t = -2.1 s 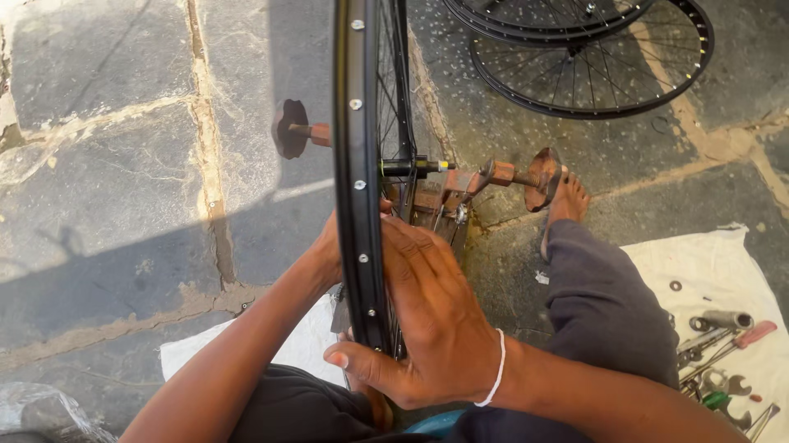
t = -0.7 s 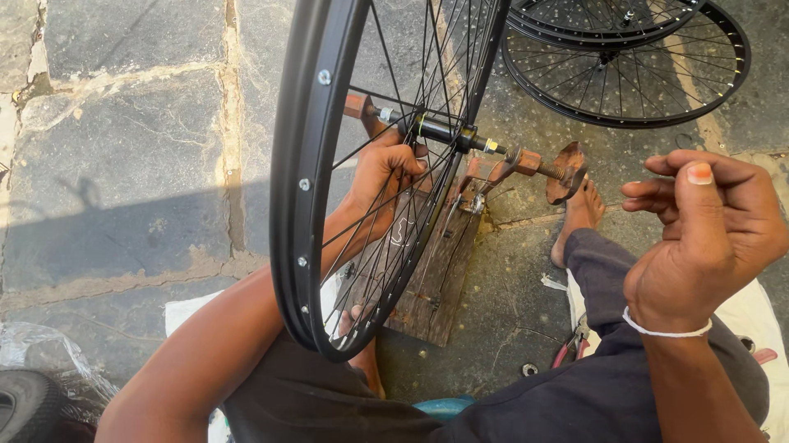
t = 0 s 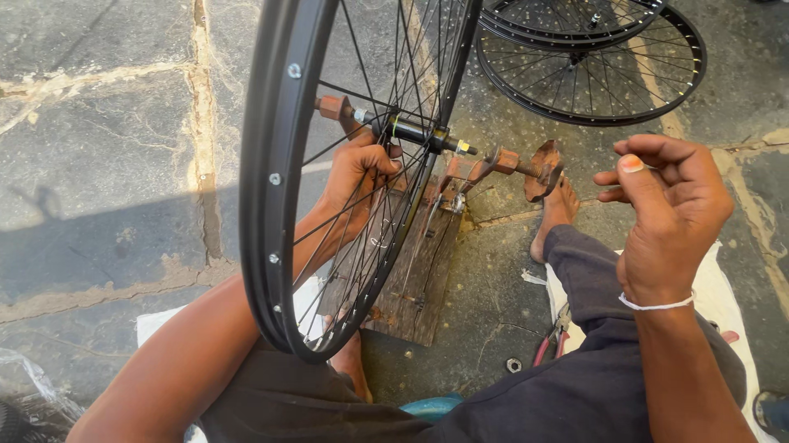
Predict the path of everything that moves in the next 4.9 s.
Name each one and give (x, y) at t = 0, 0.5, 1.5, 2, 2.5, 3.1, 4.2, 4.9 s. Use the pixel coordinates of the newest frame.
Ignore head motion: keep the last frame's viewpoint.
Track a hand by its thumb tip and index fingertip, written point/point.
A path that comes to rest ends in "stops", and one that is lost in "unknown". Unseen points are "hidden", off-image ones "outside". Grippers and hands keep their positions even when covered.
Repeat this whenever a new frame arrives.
black spoked bicycle wheel: (376, 129) (381, 133) (393, 139) (405, 142) (405, 136) (380, 130) (354, 125) (351, 131)
rusty truing stand screw knob: (294, 96) (294, 96) (294, 96) (294, 96) (294, 96) (294, 96) (299, 91) (311, 93)
left hand: (396, 165)/(390, 154) (393, 164)/(388, 161) (395, 144)/(403, 161) (395, 138)/(409, 156) (401, 144)/(418, 158) (192, 20)/(244, 27) (263, 47)/(298, 86) (345, 128)/(351, 130)
right hand: (629, 155)/(630, 147) (585, 165)/(592, 154) (567, 146)/(579, 134) (491, 158)/(515, 117) (415, 113)/(429, 104) (421, 119)/(445, 112) stops

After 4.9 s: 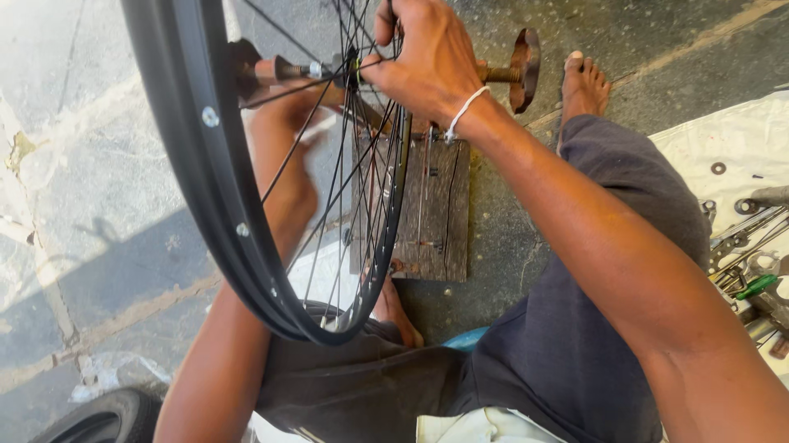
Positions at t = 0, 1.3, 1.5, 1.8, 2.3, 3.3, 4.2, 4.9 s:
black spoked bicycle wheel: (302, 98) (314, 117) (316, 120) (314, 120) (308, 122) (305, 119) (328, 114) (328, 114)
rusty truing stand screw knob: (524, 70) (525, 71) (521, 72) (525, 70) (524, 74) (522, 76) (510, 91) (521, 66)
left hand: (293, 97)/(303, 96) (371, 126)/(366, 119) (372, 130)/(373, 113) (371, 131)/(371, 104) (368, 129)/(374, 102) (370, 129)/(364, 103) (331, 78)/(326, 97) (254, 62)/(211, 19)
right hand: (371, 57)/(394, 40) (522, 126)/(516, 51) (548, 85)/(532, 51) (575, 39)/(543, 55) (555, 66)/(539, 52) (544, 78)/(534, 50) (499, 53)/(504, 50) outside/(516, 22)

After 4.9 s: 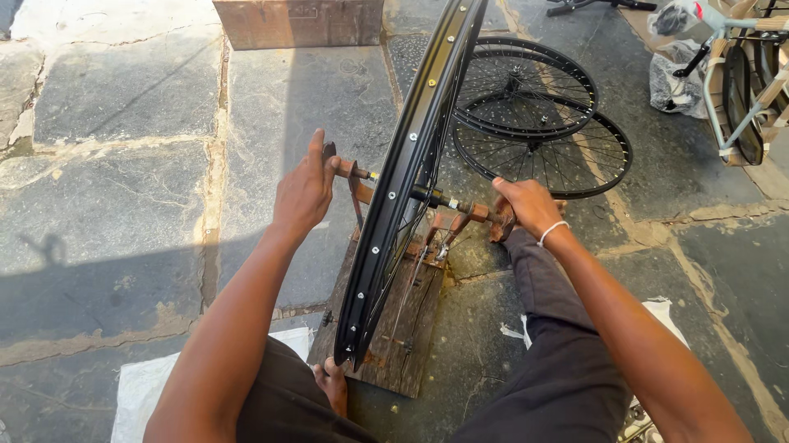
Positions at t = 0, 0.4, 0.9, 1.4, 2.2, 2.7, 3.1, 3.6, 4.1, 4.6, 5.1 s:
rusty truing stand screw knob: (502, 219) (495, 234) (502, 247) (507, 242) (504, 242) (505, 247) (508, 248) (502, 249) (503, 245) (506, 247) (511, 245)
rusty truing stand screw knob: (328, 160) (327, 163) (343, 168) (356, 172) hidden hidden hidden hidden hidden hidden hidden
left hand: (334, 159)/(316, 126) (335, 175)/(317, 133) (351, 116)/(339, 120) (363, 118)/(350, 135) (373, 130)/(349, 145) (373, 124)/(351, 148) (363, 142)/(355, 144) (351, 133)/(347, 155) (364, 140)/(348, 150) (350, 131)/(350, 161) (351, 133)/(351, 159)
right hand: (502, 169)/(501, 194) (489, 204)/(494, 218) (492, 240)/(502, 225) (507, 217)/(512, 212) (488, 230)/(504, 227) (489, 245)/(505, 233) (498, 221)/(495, 238) (496, 220)/(494, 235) (487, 240)/(503, 235) (493, 236)/(507, 224) (490, 190)/(502, 178)

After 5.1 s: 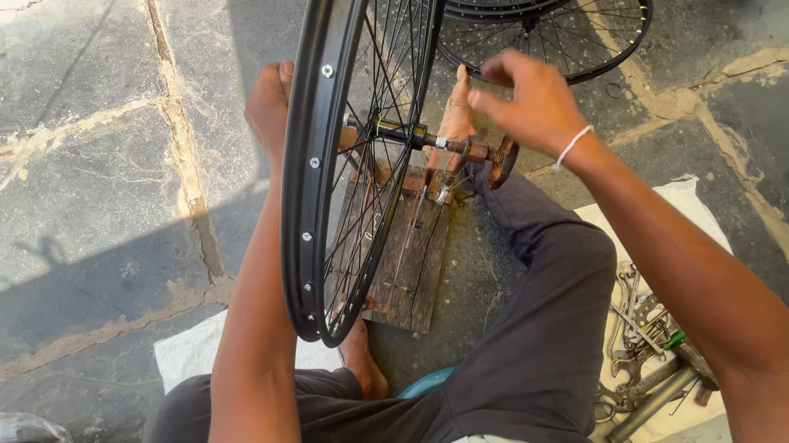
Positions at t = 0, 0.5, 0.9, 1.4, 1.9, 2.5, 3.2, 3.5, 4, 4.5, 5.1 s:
black spoked bicycle wheel: (361, 133) (358, 140) (343, 144) (323, 167) (348, 150) (350, 145) (349, 139) (341, 138) (329, 135) (345, 131) (342, 136)
left hand: (288, 58)/(300, 92) (308, 72)/(299, 85) (314, 72)/(306, 71) (315, 358)/(289, 298) (346, 324)/(326, 314) (345, 327)/(331, 325) (344, 328)/(329, 308) (331, 344)/(299, 317) (365, 333)/(316, 307) (348, 319)/(327, 303) (345, 322)/(332, 307)
right hand: (473, 96)/(487, 76) (357, 291)/(320, 275) (493, 153)/(497, 137) (473, 149)/(485, 140) (480, 139)/(488, 137) (481, 139)/(489, 138) (480, 136)/(487, 137) (478, 142)/(486, 140) (460, 159)/(481, 144) (482, 118)/(482, 143) (483, 136)/(492, 136)

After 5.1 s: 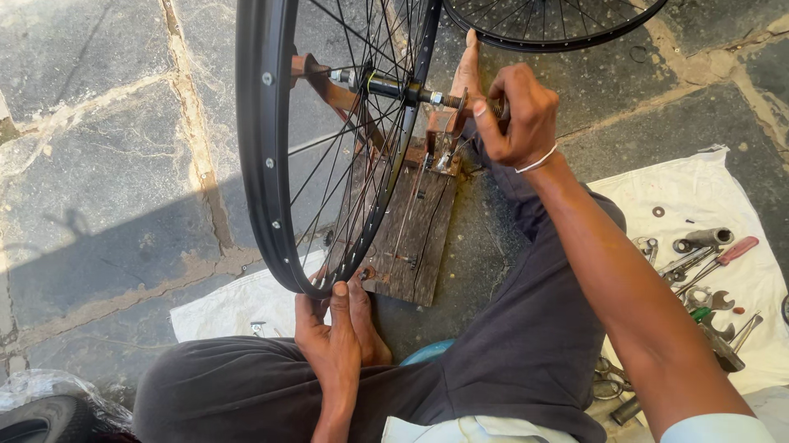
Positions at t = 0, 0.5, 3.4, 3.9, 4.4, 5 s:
black spoked bicycle wheel: (339, 98) (345, 95) hidden (335, 154) (344, 144) (347, 150)
rusty truing stand screw knob: (502, 113) (497, 119) (478, 128) stops
small round metal spoke wrench: (444, 161) (444, 161) (489, 122) (470, 148) (445, 162) (465, 150)
right hand: (485, 93)/(496, 95) (476, 95)/(491, 89) (505, 110)/(498, 116) (485, 169)/(480, 172) (459, 156)/(457, 150) (484, 147)/(482, 147)

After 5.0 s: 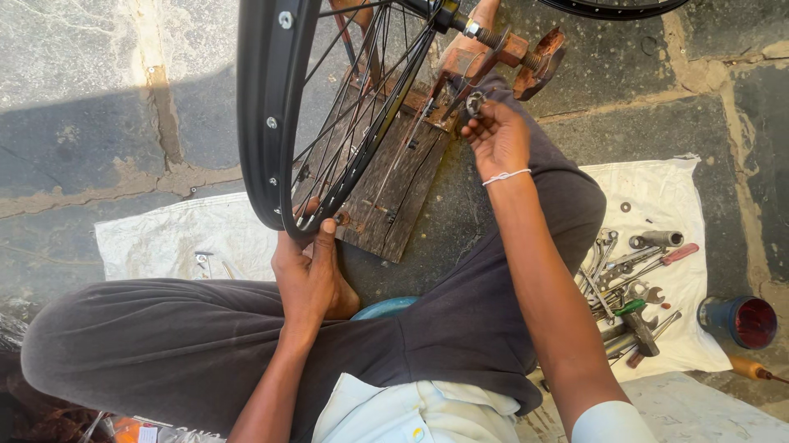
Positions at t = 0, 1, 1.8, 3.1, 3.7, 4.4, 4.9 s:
black spoked bicycle wheel: (345, 74) (375, 100) (300, 118) (224, 152) (236, 130) (248, 118) (242, 115)
small round metal spoke wrench: (475, 105) (447, 205) (379, 178) (373, 179) stops
left hand: (327, 222)/(313, 202) (340, 94)/(307, 34) (388, 357)/(394, 349) (338, 239)/(304, 208) (315, 230)/(292, 214) (285, 229)/(248, 217) (341, 218)/(326, 203)
right hand: (490, 107)/(486, 106) (453, 181)/(444, 194) (376, 193)/(379, 177) (368, 193)/(373, 180) stops

